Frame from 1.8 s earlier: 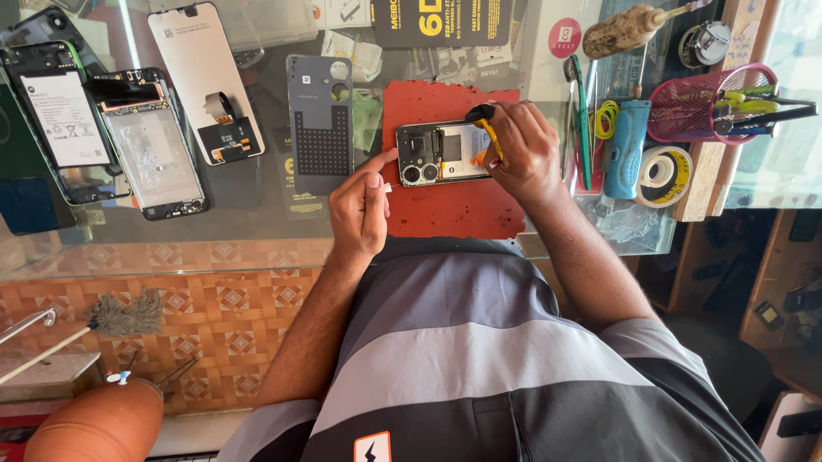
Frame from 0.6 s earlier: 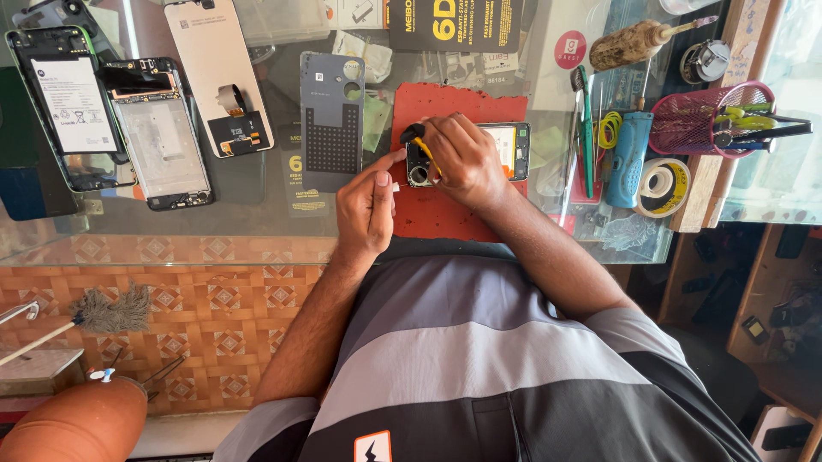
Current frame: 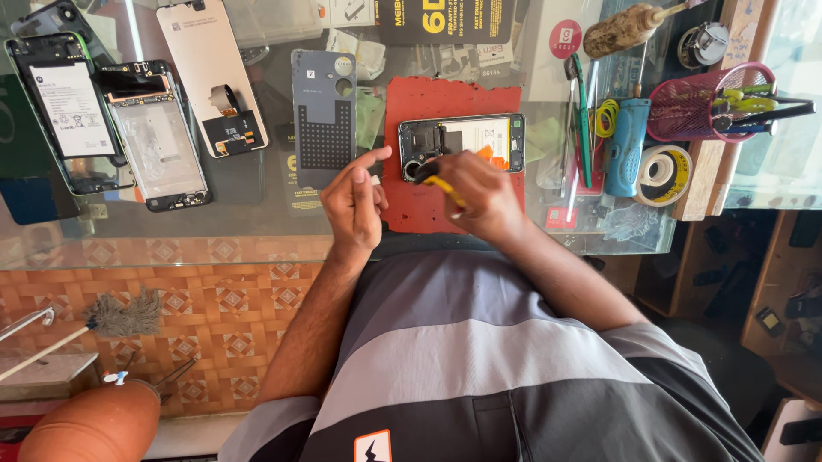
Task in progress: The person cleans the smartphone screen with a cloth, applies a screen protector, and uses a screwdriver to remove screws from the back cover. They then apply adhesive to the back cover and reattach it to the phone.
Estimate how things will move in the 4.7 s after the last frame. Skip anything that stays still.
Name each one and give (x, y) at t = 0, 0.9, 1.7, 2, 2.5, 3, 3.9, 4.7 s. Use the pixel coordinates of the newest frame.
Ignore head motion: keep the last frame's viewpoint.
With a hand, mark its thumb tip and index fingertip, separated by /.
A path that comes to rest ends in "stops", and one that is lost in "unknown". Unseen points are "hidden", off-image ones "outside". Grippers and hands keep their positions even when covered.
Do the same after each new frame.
yellow and black T-7000 glue tube: (444, 185) (433, 185) (451, 223) (453, 225) (453, 226) (455, 225) (463, 218) hidden
small white glue cap: (375, 181) (468, 215) (513, 238) (519, 242) (514, 244) hidden hidden hidden
left hand: (358, 170)/(381, 170) (461, 208)/(470, 219) (475, 218)/(474, 192) (471, 217)/(475, 196) (467, 220)/(474, 198) (461, 212)/(477, 196) (479, 216)/(494, 161) (345, 147)/(274, 109)
right hand: (458, 182)/(446, 168) (463, 229)/(470, 199) (505, 239)/(516, 221) (510, 239)/(512, 221) (507, 238)/(509, 223) (501, 238)/(499, 224) (480, 228)/(512, 225) (614, 124)/(623, 115)

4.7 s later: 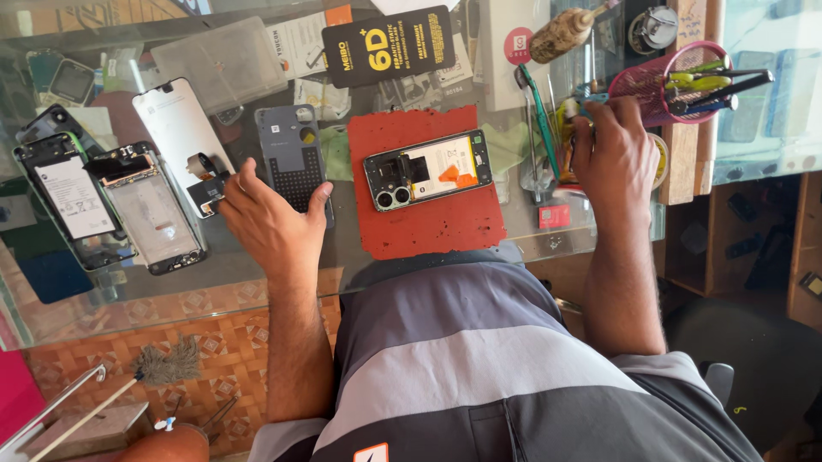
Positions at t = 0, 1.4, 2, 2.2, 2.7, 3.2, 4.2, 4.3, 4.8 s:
phone back cover, pale yellow with gray inside: (294, 164) (424, 206) (432, 177) (426, 176) stops
left hand: (326, 182)/(252, 160) (352, 187)/(361, 184) (316, 199)/(320, 173) (388, 233)/(339, 160) (390, 221)/(336, 154) (379, 208)/(339, 162) (365, 167)/(342, 129) stops
right hand: (583, 118)/(590, 107) (474, 222)/(421, 219) (459, 210)/(436, 167) (453, 207)/(423, 175) (446, 203)/(417, 170) stops

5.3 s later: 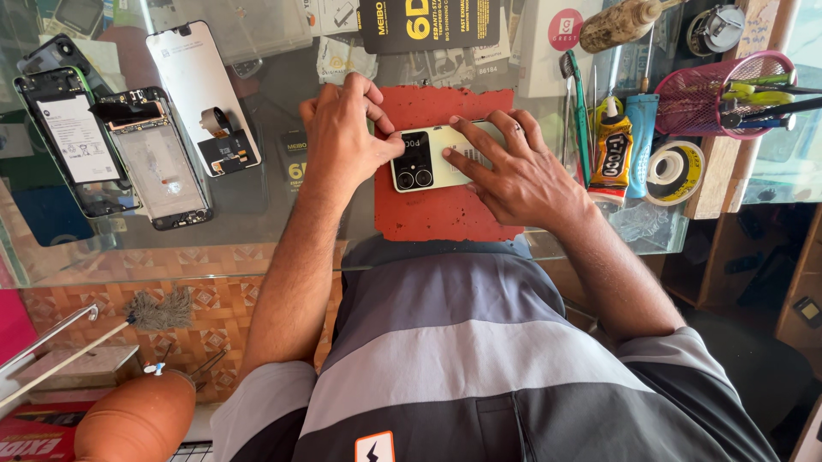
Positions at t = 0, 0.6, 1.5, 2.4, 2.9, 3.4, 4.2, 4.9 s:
opened smartphone with exposed battery: (450, 157) (450, 157) (450, 157) (450, 157) (450, 157) (450, 157) (456, 152) (469, 169)
phone back cover, pale yellow with gray inside: (451, 155) (451, 155) (451, 155) (465, 154) (459, 149) (459, 152) (458, 150) (472, 162)
left hand: (396, 138)/(377, 100) (397, 135)/(381, 100) (376, 148)/(388, 144) (449, 192)/(451, 145) (468, 193)/(498, 159) (469, 187)/(500, 149) (446, 181)/(465, 139) (452, 167)/(468, 145)
right hand: (472, 186)/(447, 151) (471, 185)/(448, 151) (474, 189)/(448, 152) (501, 173)/(495, 127) (520, 177)/(522, 156) (517, 176)/(516, 140) (501, 184)/(499, 136) (511, 182)/(494, 164)

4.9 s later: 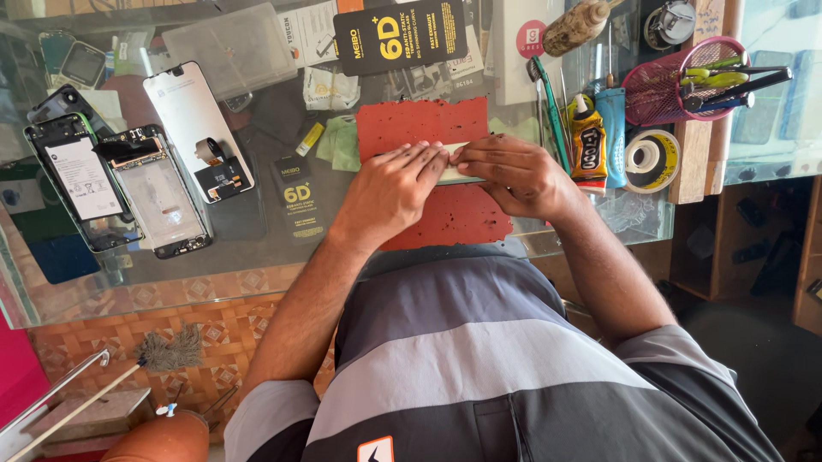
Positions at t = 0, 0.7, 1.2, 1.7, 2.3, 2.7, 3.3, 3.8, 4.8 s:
opened smartphone with exposed battery: (443, 172) (460, 208) (456, 208) (464, 216) (450, 208) (450, 208) (456, 186) (425, 154) (427, 152)
phone back cover, pale yellow with gray inside: (444, 164) (462, 204) (460, 203) (466, 215) (450, 206) (451, 207) (456, 187) (424, 155) (432, 137)
left hand: (427, 171)/(440, 149) (450, 199)/(470, 174) (454, 199)/(462, 174) (448, 226)/(474, 183) (439, 222)/(454, 202) (435, 222)/(453, 204) (425, 205)/(454, 142) (428, 199)/(413, 143) (425, 160)/(415, 135)
right hand: (484, 180)/(464, 164) (499, 209)/(487, 211) (488, 226)/(473, 213) (496, 236)/(482, 207) (470, 231)/(476, 197) (478, 223)/(484, 205) (513, 186)/(493, 194) (480, 179)/(461, 138) (543, 143)/(524, 128)

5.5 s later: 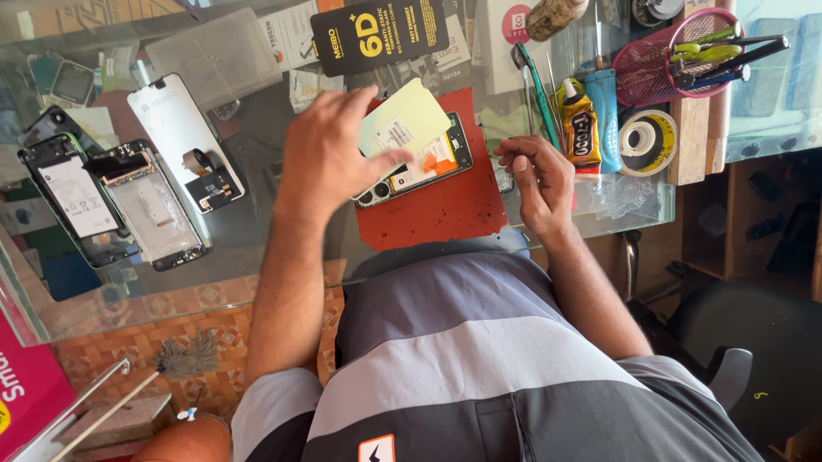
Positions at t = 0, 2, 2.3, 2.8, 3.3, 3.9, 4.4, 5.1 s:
phone back cover, pale yellow with gray inside: (392, 132) (353, 82) stops
small thin metal blade: hidden hidden hidden (473, 164) (453, 168) (449, 169) (446, 169) (437, 173)
left hand: (408, 151)/(370, 91) (436, 174)/(428, 146) (447, 169)/(439, 162) (448, 160)/(443, 157) (447, 152)/(443, 151) stops
right hand: (517, 155)/(505, 143) (799, 23)/(796, 22) (767, 51)/(766, 51) (480, 177)/(480, 172) (457, 178)/(458, 176) (454, 176)/(454, 172) (451, 175)/(451, 174) (443, 179)/(443, 176)

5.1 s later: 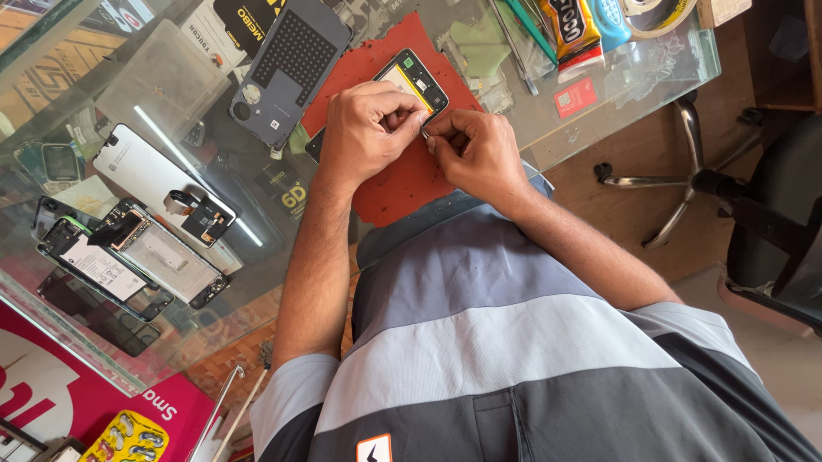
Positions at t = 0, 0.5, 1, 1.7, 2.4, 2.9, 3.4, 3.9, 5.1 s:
opened smartphone with exposed battery: (379, 113) (379, 113) (379, 113) (379, 113) (388, 131) stops
orange battery pull tab: hidden hidden (382, 69) (138, 120) hidden hidden hidden hidden hidden
small thin metal blade: (426, 135) (424, 136) (442, 120) (469, 110) (451, 128) (446, 130) (429, 127) hidden hidden
left hand: (422, 111)/(417, 111) (422, 108)/(416, 109) (375, 70)/(374, 75) (153, 117)/(129, 119) (385, 183)/(379, 185) (389, 178)/(382, 182) (387, 170)/(384, 172) (387, 177)/(382, 178) (380, 164)/(379, 171)
right hand: (435, 140)/(434, 136) (435, 144)/(433, 139) (454, 126)/(449, 126) (480, 117)/(478, 115) (459, 130)/(459, 128) (457, 133)/(458, 131) (441, 131)/(442, 127) (433, 143)/(434, 136) (431, 140)/(429, 131)

